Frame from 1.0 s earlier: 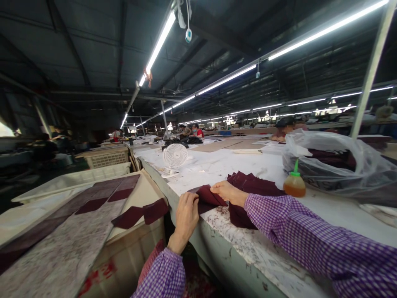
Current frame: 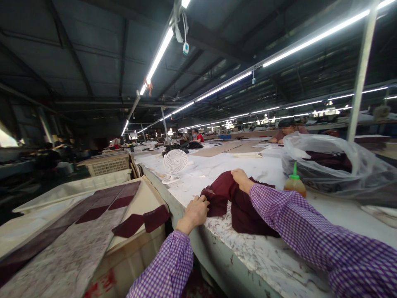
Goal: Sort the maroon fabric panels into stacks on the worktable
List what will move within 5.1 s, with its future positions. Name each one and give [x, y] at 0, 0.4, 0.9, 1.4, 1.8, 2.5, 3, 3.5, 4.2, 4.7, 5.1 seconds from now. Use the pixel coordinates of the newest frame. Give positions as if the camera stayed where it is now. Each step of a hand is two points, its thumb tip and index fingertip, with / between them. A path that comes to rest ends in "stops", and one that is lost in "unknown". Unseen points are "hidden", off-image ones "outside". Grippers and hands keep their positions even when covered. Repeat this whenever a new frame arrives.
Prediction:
maroon fabric panel: [225, 185] [219, 184] [219, 174] [246, 155] [223, 212] [221, 238] [220, 228] [238, 262] [267, 268] [266, 269] [264, 272]
maroon fabric panel: [215, 204] [216, 206] [211, 203] [207, 201] [202, 205] [211, 206] stops
left hand: [208, 208]/[212, 207] [209, 203]/[209, 200] [199, 185]/[201, 190] [192, 188]/[195, 193] [200, 192]/[196, 193] [186, 191]/[209, 196] [191, 218]/[221, 242] [226, 239]/[223, 226] [247, 231]/[253, 232] [246, 231]/[252, 232] [243, 231]/[250, 238]
right hand: [225, 170]/[226, 168] [216, 169]/[218, 172] [216, 162]/[217, 161] [244, 138]/[243, 143] [214, 195]/[215, 198] [204, 208]/[204, 208] [207, 212]/[208, 212] [239, 223]/[234, 212] [263, 223]/[258, 222] [261, 222]/[260, 227] [262, 220]/[260, 225]

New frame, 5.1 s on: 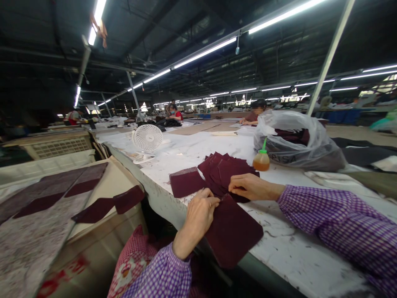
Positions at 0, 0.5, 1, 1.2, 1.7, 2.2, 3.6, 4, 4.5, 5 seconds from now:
maroon fabric panel: [231, 231] [231, 231] [232, 230] [232, 230] [228, 231] [226, 234] [227, 184] [228, 177] stops
maroon fabric panel: [187, 182] [187, 182] [187, 182] [187, 182] [187, 182] [187, 182] [187, 180] [172, 175] [180, 178] [182, 176]
left hand: [216, 202]/[222, 206] [216, 201]/[222, 204] [216, 202]/[224, 204] [217, 202]/[225, 204] [207, 210]/[208, 212] [200, 216]/[206, 215] [178, 180]/[182, 183] [160, 175]/[162, 176] [169, 168]/[168, 173] [184, 185]/[186, 186]
right hand: [233, 190]/[231, 194] [231, 194]/[231, 197] [233, 198]/[228, 198] [234, 189]/[225, 191] [231, 200]/[218, 205] [230, 203]/[207, 210] [214, 160]/[214, 163] [186, 184]/[187, 179] [175, 178]/[166, 153] [174, 165]/[177, 168]

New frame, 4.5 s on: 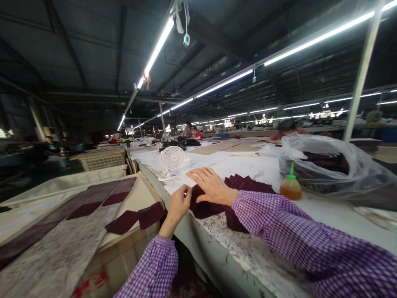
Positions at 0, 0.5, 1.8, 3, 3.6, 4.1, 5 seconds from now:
maroon fabric panel: [202, 199] [202, 197] [220, 241] [262, 266] [261, 268] [262, 268] [259, 266]
left hand: [192, 189]/[191, 193] [205, 207]/[207, 208] [209, 222]/[206, 208] [249, 228]/[254, 230] [248, 228]/[254, 233] [246, 228]/[256, 236] [241, 225]/[248, 230]
right hand: [197, 199]/[190, 174] [196, 186]/[198, 188] [220, 237]/[209, 211] [269, 233]/[258, 227] [268, 226]/[265, 229] [267, 232]/[260, 231] [262, 218]/[247, 219]

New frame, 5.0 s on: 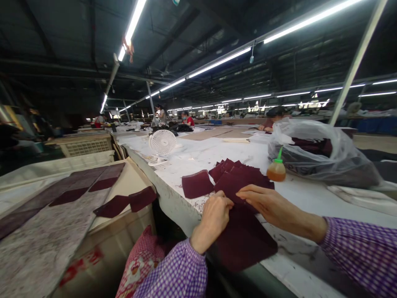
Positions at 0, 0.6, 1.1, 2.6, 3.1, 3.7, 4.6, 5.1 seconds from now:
maroon fabric panel: [243, 237] [248, 236] [244, 237] [238, 191] [235, 179] [241, 173] [246, 177] [246, 177]
maroon fabric panel: [197, 184] [197, 184] [197, 184] [199, 184] [190, 181] [216, 208] [243, 234] [243, 235]
fanned stack of maroon panels: [240, 179] [240, 179] [240, 179] [237, 183] [233, 175] [236, 170] [240, 173] [240, 173]
left hand: [229, 203]/[236, 208] [228, 207]/[234, 210] [219, 212]/[221, 214] [191, 179]/[186, 170] [176, 169]/[176, 170] [204, 189]/[202, 188] [233, 207]/[239, 206] [232, 206]/[239, 207]
right hand: [250, 197]/[236, 198] [249, 208]/[236, 210] [251, 211]/[228, 210] [246, 205]/[233, 195] [245, 187]/[232, 185] [243, 181]/[231, 173] [253, 203]/[245, 200] [251, 201]/[246, 203]

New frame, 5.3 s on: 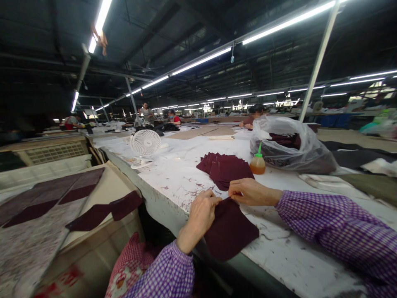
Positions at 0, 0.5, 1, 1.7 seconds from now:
left hand: [216, 200]/[224, 204] [216, 202]/[225, 206] [202, 206]/[207, 211] [198, 209]/[199, 213]
right hand: [234, 196]/[233, 199] [237, 197]/[230, 198] [231, 203]/[220, 208] [226, 203]/[204, 208]

